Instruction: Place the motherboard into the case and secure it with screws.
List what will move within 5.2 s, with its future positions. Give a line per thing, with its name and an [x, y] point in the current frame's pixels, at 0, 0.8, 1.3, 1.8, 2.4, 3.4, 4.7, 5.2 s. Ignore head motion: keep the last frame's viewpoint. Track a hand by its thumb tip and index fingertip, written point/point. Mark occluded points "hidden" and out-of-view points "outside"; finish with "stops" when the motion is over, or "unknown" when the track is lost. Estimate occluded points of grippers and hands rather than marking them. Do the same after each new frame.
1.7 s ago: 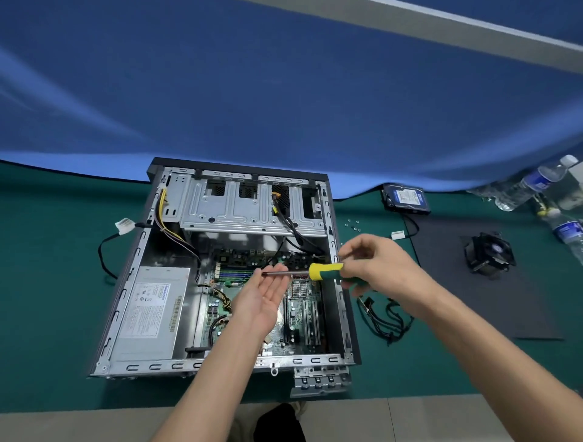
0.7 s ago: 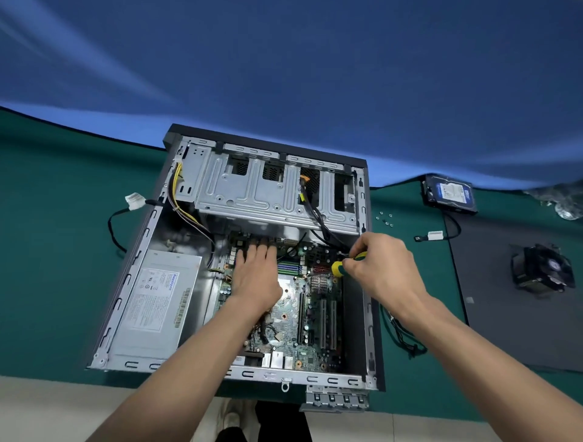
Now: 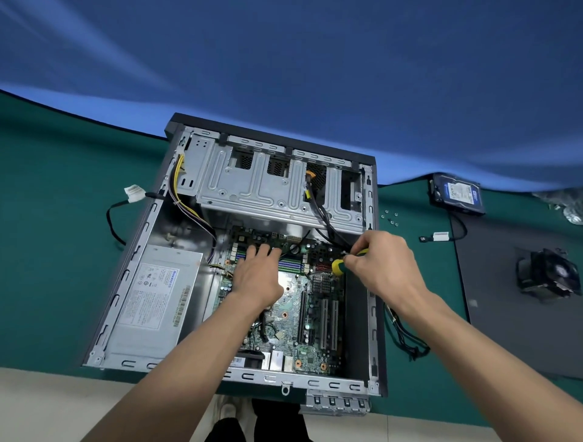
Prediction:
yellow and green screwdriver: [338, 267] [324, 260] [325, 262] [321, 264] [326, 270] [333, 272] [325, 264] [331, 262]
left hand: [271, 283]/[277, 244] [269, 278]/[276, 245] [272, 277]/[276, 245] [271, 274]/[277, 242] [272, 271]/[276, 240] [271, 266]/[273, 240] stops
right hand: [348, 257]/[352, 260] [323, 240]/[337, 221] [323, 244]/[333, 217] [316, 246]/[326, 229] [330, 241]/[342, 241] [341, 250]/[355, 241] [324, 249]/[339, 235] [334, 247]/[347, 241]

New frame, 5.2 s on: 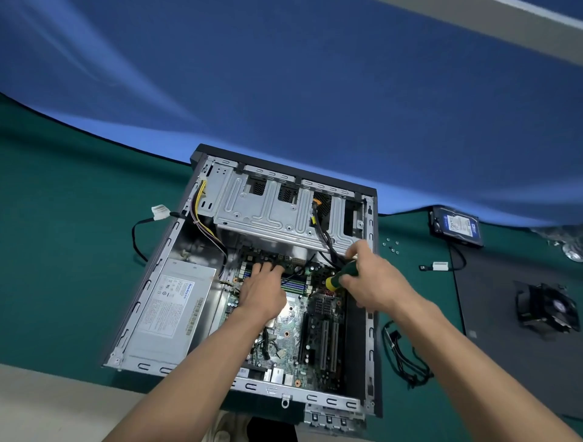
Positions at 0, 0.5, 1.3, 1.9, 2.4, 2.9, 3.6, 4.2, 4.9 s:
yellow and green screwdriver: [332, 283] [329, 283] [328, 280] [329, 280] [349, 285] [438, 264] [383, 263] [416, 256] [393, 284]
left hand: [275, 286]/[280, 261] [275, 284]/[280, 260] [275, 282]/[280, 261] [276, 283]/[281, 261] [313, 250]/[316, 263] [368, 213]/[366, 233] [362, 232]/[361, 242] [379, 218]/[381, 232] [349, 255]/[352, 274]
right hand: [336, 269]/[348, 265] [331, 268]/[342, 257] [333, 261]/[339, 260] [329, 253]/[345, 257] [368, 280]/[373, 279] [431, 268]/[444, 278] [382, 261]/[382, 269] [395, 252]/[396, 255] [375, 283]/[379, 289]

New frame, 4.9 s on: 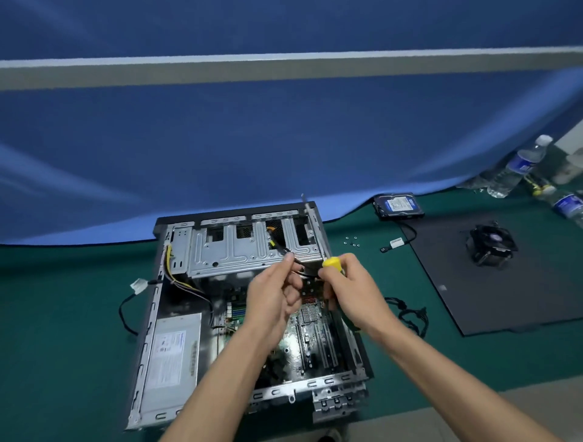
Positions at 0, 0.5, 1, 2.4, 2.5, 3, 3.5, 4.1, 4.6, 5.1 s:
yellow and green screwdriver: [332, 264] [316, 296] [309, 299] [309, 280] [314, 281] [316, 287] [315, 286] stops
left hand: [293, 256]/[300, 270] [241, 277]/[255, 271] [243, 282]/[259, 278] [265, 310]/[281, 311] [264, 310]/[277, 311] [272, 311]/[282, 314] [273, 311]/[283, 312] [271, 308]/[280, 310] [272, 310]/[282, 311] [274, 313]/[283, 314]
right hand: [319, 269]/[324, 272] [307, 301]/[306, 281] [299, 309]/[305, 308] [313, 273]/[314, 271] [316, 274]/[319, 272] [319, 281]/[326, 278] [317, 278]/[323, 276] [304, 260]/[319, 260] [310, 270]/[316, 263] [309, 271]/[319, 261]

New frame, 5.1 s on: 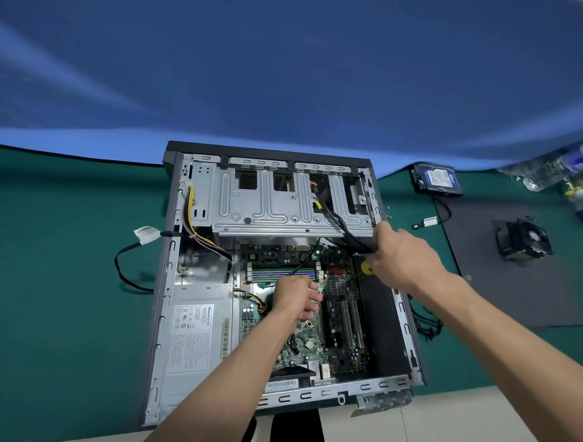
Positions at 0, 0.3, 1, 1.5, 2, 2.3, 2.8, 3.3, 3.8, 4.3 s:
right hand: [368, 251]/[381, 241] [370, 245]/[386, 242] [366, 248]/[376, 233] [360, 243]/[374, 230] [362, 242]/[370, 225] [370, 239]/[379, 229] [369, 240]/[372, 231] [365, 244]/[376, 231] [366, 255]/[377, 241] [367, 258]/[380, 241]

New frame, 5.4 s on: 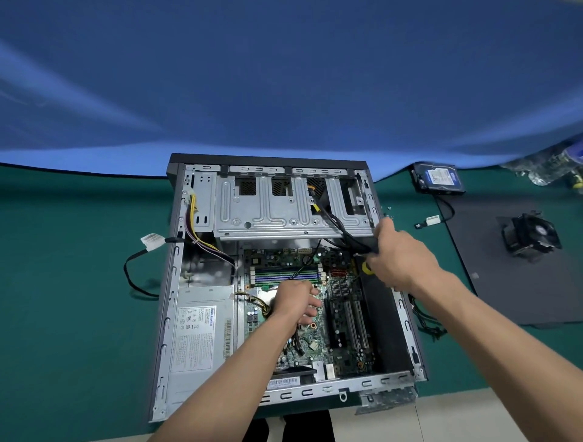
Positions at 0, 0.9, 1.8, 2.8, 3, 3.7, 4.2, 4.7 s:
yellow and green screwdriver: [367, 268] [366, 265] [400, 276] [410, 236] [402, 236] [457, 212] [449, 232] [385, 298]
small silver screw: hidden hidden hidden hidden hidden hidden [416, 239] [306, 272]
left hand: [307, 290]/[316, 295] [307, 289]/[316, 294] [311, 281]/[315, 296] [372, 211]/[376, 204] [369, 210]/[379, 205] [430, 200]/[424, 218] [407, 231]/[419, 252] [300, 274]/[312, 275]
right hand: [366, 247]/[380, 236] [370, 257]/[376, 244] [411, 276]/[428, 264] [402, 239]/[402, 242] [393, 237]/[395, 241] [431, 216]/[437, 217] [414, 239]/[425, 247] [377, 308]/[374, 290]

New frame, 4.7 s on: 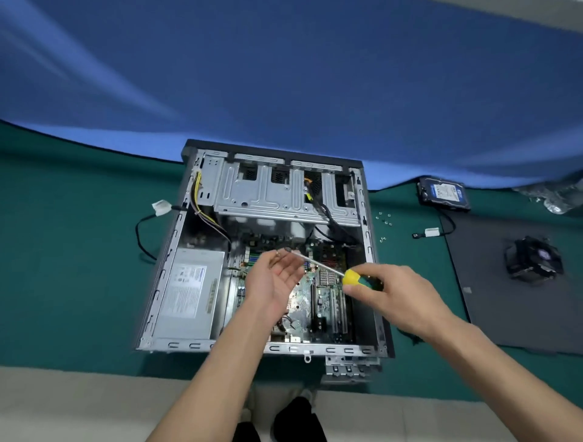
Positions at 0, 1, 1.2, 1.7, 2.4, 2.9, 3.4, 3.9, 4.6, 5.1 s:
yellow and green screwdriver: [352, 278] [328, 273] [329, 274] [344, 274] [348, 322] [339, 322] [338, 322] [328, 322] [328, 326] [333, 326]
small silver screw: [287, 249] [277, 274] [285, 275] [305, 279] [317, 336] [310, 337] [308, 337] hidden hidden hidden
left hand: [282, 251]/[291, 252] [281, 271]/[291, 272] [288, 275]/[297, 276] [290, 276]/[302, 287] [294, 279]/[287, 290] [291, 281]/[287, 291] [292, 281]/[288, 291] [292, 282]/[289, 293] [283, 287]/[286, 293] [287, 286]/[288, 293]
right hand: [341, 283]/[345, 272] [350, 274]/[351, 264] [345, 271]/[347, 268] [358, 269]/[361, 267] [348, 314]/[352, 306] [339, 312]/[345, 304] [339, 311]/[343, 302] [324, 297]/[335, 290] [326, 317]/[332, 295] [332, 315]/[338, 287]

